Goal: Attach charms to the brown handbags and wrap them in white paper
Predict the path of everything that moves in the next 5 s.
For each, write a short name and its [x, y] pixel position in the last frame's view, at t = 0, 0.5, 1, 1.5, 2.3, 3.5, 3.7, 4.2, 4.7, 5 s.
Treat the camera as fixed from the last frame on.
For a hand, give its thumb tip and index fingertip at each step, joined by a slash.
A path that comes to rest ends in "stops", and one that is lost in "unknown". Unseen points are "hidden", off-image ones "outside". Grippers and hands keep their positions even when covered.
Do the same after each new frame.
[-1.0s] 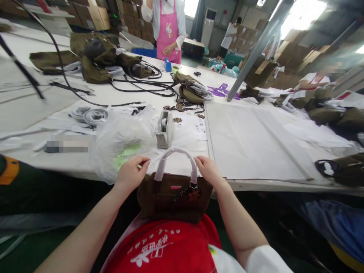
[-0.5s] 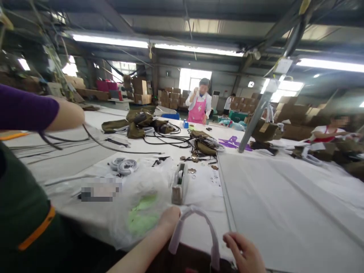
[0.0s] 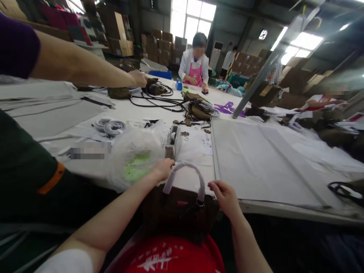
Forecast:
brown handbag with white-wrapped handles: [180, 211] [179, 214] [180, 210] [182, 212] [182, 201] stops
leopard-print charm with braided cord: [198, 215] [198, 215] [198, 215] [198, 215] [198, 215] [198, 215] [198, 215] [199, 220] [195, 226] [196, 229]
thin white tag string: hidden hidden hidden [152, 185] [176, 209] [192, 223] [198, 223] [203, 215] [207, 212] [204, 217]
left hand: [174, 171]/[174, 169] [178, 170]/[174, 173] [174, 166]/[171, 171] [155, 167]/[153, 170] [169, 217]/[173, 223] [192, 225]/[189, 237] [195, 220]/[194, 227] [199, 215]/[197, 215] [201, 213]/[199, 214] [201, 218]/[198, 217]
right hand: [212, 185]/[208, 188] [210, 188]/[207, 192] [211, 189]/[207, 192] [214, 186]/[211, 189] [178, 222]/[174, 203] [197, 233]/[191, 226] [203, 226]/[200, 228] [207, 217]/[206, 221] [213, 218]/[210, 221] [211, 219]/[207, 222]

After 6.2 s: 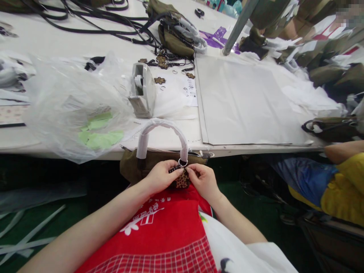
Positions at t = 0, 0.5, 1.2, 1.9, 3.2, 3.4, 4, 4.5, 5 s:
thin white tag string: [184, 168] [182, 166] [182, 163] [185, 161] [186, 161] [188, 161] [188, 164] [190, 173] [190, 175]
left hand: [184, 170]/[183, 173] [180, 164]/[181, 170] [176, 162]/[177, 162] [182, 164]/[183, 164] [186, 163]/[184, 162] [185, 165]/[182, 159] [186, 158]/[182, 158] [189, 172]/[189, 177] [189, 174]/[189, 180]
right hand: [189, 169]/[185, 173] [186, 168]/[182, 170] [188, 167]/[184, 167] [190, 160]/[190, 159] [188, 159]/[185, 163] [192, 157]/[189, 161] [197, 165]/[194, 163] [194, 176]/[188, 178] [192, 179]/[186, 182]

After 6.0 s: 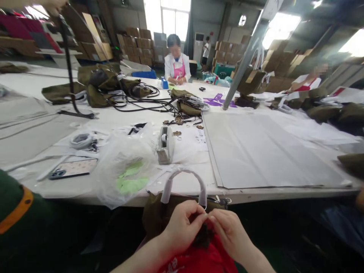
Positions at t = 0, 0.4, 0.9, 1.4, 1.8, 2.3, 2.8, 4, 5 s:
leopard-print charm with braided cord: [204, 234] [201, 237] [202, 231] [201, 231] [202, 227] [198, 225] [198, 217] hidden [198, 209]
small white wrapping paper sheet: hidden hidden hidden hidden [191, 151] [191, 151] [186, 147] [176, 206] [155, 258]
thin white tag string: [208, 216] [205, 213] [205, 209] [200, 219] [202, 214] hidden hidden hidden hidden
left hand: [206, 215]/[206, 223] [203, 213]/[203, 222] [200, 210]/[202, 212] [197, 217]/[199, 214] [200, 216]/[200, 225] [199, 219]/[198, 223] [197, 218]/[196, 219] [171, 218]/[172, 205] [153, 234]/[159, 218]
right hand: [210, 218]/[212, 232] [206, 218]/[209, 233] [208, 211]/[206, 220] [202, 221]/[205, 218] [201, 216]/[200, 218] [200, 149]/[201, 147] [189, 139]/[191, 143] [174, 247]/[170, 241] [193, 212]/[197, 208]

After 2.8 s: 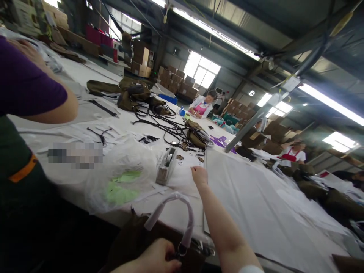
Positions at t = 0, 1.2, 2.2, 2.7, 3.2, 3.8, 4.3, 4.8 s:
leopard-print charm with braided cord: [177, 265] hidden [178, 254] outside [159, 228] [170, 242] [172, 246] [167, 252]
small white wrapping paper sheet: [188, 174] [169, 236] outside outside outside outside outside outside
left hand: [175, 266]/[173, 267] [159, 249]/[160, 235] [128, 266]/[140, 246] [178, 269]/outside [151, 234]/[157, 223] [165, 233]/[170, 235] [176, 243]/[175, 236] [172, 251]/[171, 239]
right hand: [192, 168]/[191, 172] outside [172, 257]/[178, 253] outside/[181, 266] [155, 239]/[155, 227] [168, 253]/[176, 229] outside/[168, 255] [175, 248]/[174, 253]

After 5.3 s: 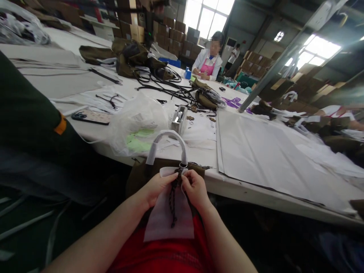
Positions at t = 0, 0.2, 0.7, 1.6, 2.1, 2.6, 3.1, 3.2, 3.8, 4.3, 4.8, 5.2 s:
leopard-print charm with braided cord: [177, 180] [176, 178] [176, 174] [177, 178] [172, 181] [174, 183] [172, 187] [172, 187] [173, 192] [173, 194] [174, 180] hidden
small white wrapping paper sheet: [169, 209] [167, 210] [170, 206] [171, 209] [167, 210] [168, 215] [165, 207] [166, 207] [166, 211] [165, 216] [167, 197] [172, 180]
left hand: [181, 175]/[183, 172] [180, 177]/[181, 174] [178, 166]/[180, 170] [187, 176]/[186, 175] [181, 174]/[183, 174] [177, 169]/[180, 169] [176, 165]/[177, 168] [172, 168]/[175, 167] [175, 171]/[176, 167] [184, 175]/[184, 181] [182, 173]/[180, 179] [177, 174]/[180, 177]
right hand: [182, 177]/[183, 182] [181, 176]/[182, 181] [185, 173]/[185, 177] [188, 171]/[182, 177] [181, 171]/[184, 184] [180, 174]/[179, 181] [180, 172]/[181, 182] [180, 171]/[180, 180] [184, 171]/[181, 180] [179, 184]/[180, 178] [174, 189]/[178, 182] [177, 169]/[179, 179]

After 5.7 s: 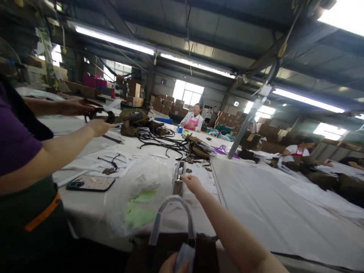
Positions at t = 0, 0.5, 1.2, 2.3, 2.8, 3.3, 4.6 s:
small white wrapping paper sheet: [184, 258] [185, 263] outside outside outside outside outside
piece of clear tape: [181, 177] [177, 181] [201, 202] outside hidden hidden hidden
left hand: [191, 258]/[190, 258] [193, 261]/[192, 260] [194, 265]/[192, 261] [193, 263]/outside outside outside outside
right hand: [182, 177]/[183, 182] [178, 182]/[179, 185] [200, 201]/[201, 204] [198, 271]/outside outside outside outside

